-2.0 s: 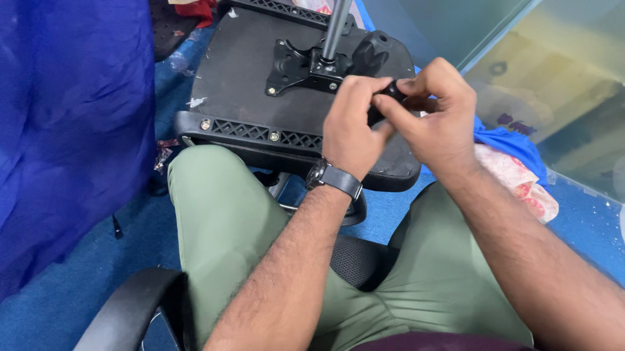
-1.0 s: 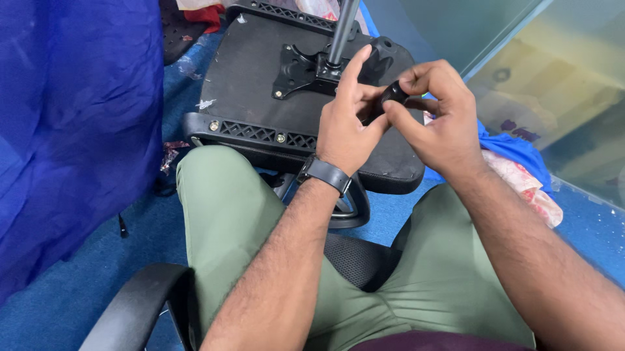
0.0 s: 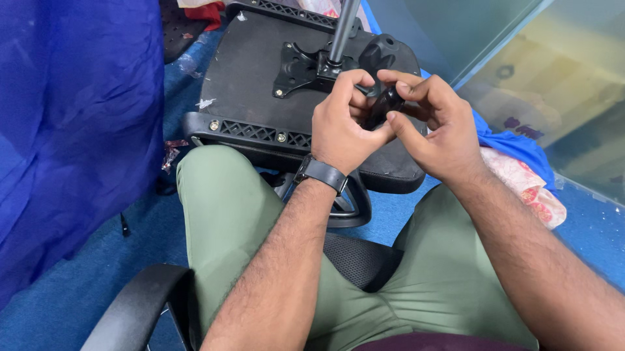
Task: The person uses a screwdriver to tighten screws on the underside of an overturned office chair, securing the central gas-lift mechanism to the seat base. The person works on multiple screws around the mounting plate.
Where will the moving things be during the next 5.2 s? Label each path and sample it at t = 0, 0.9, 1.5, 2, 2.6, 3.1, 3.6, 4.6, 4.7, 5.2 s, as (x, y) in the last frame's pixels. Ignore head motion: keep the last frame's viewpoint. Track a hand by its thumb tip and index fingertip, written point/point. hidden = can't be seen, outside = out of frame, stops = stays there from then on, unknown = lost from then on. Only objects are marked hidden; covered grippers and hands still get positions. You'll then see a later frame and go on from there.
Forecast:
black-handled screwdriver: (382, 107) (389, 104) (388, 107) (390, 106) (387, 105) (399, 97) (390, 96) stops
left hand: (397, 119)/(372, 82) (402, 120)/(392, 87) (398, 120)/(387, 70) (397, 122)/(378, 70) (391, 125)/(376, 85) (395, 110)/(401, 81) (400, 110)/(404, 76) (412, 106)/(398, 89) (411, 106)/(398, 90) (410, 93)/(398, 91)
right hand: (392, 117)/(405, 98) (387, 105)/(415, 98) (403, 110)/(420, 97) (399, 113)/(420, 103) (391, 107)/(411, 93) (392, 98)/(421, 95) (382, 126)/(386, 89) (372, 118)/(396, 101) (373, 112)/(402, 101) (384, 116)/(393, 93)

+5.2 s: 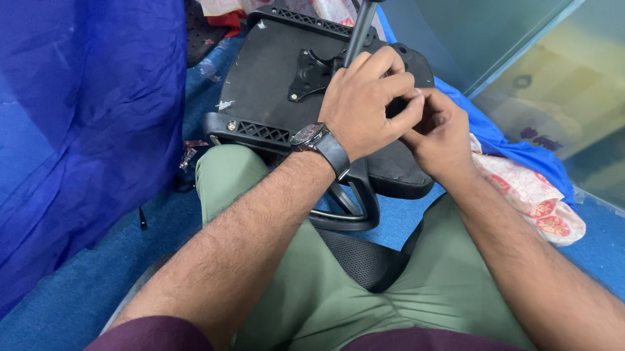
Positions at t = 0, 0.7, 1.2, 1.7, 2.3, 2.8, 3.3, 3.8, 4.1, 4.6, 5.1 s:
black-handled screwdriver: (398, 106) (398, 107) (399, 102) (401, 105) (404, 105) (406, 102) (406, 106) (409, 104) (400, 94) (407, 106) (402, 109)
left hand: (417, 103)/(406, 100) (415, 107)/(408, 99) (414, 103)/(418, 89) (419, 113)/(408, 99) (421, 116)/(406, 98) (418, 112)/(421, 95) (420, 114)/(408, 102) (428, 121)/(413, 101) (422, 104)/(412, 89) (428, 121)/(420, 104) (418, 119)/(416, 101)
right hand: (393, 124)/(402, 101) (386, 112)/(414, 102) (390, 119)/(403, 81) (382, 119)/(397, 102) (384, 115)/(415, 110) (391, 123)/(405, 96) (386, 120)/(402, 100) (388, 118)/(413, 101) (392, 118)/(400, 88) (391, 115)/(419, 107) (391, 129)/(405, 111)

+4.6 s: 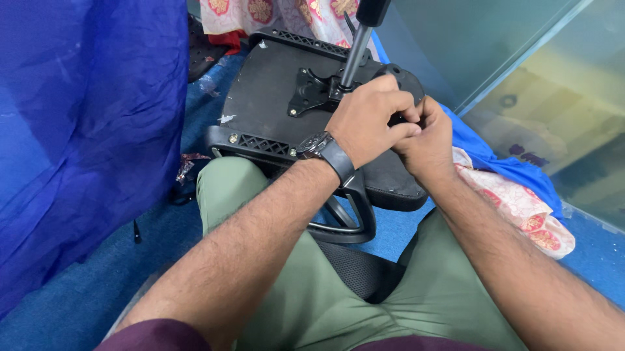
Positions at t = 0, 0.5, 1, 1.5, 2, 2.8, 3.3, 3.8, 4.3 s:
black-handled screwdriver: (397, 119) (393, 122) (390, 118) (398, 125) (393, 115) (397, 120) (394, 120) (383, 119) (388, 124)
left hand: (416, 133)/(409, 117) (407, 132)/(405, 114) (409, 123)/(396, 110) (411, 130)/(410, 114) (406, 121)/(407, 98) (411, 128)/(408, 113) (411, 128)/(407, 111) (400, 127)/(403, 111) (406, 133)/(404, 113)
right hand: (384, 127)/(409, 120) (383, 140)/(396, 124) (381, 145)/(386, 119) (383, 134)/(394, 111) (387, 135)/(390, 98) (383, 143)/(387, 106) (384, 133)/(391, 95) (377, 140)/(386, 124) (372, 136)/(395, 122)

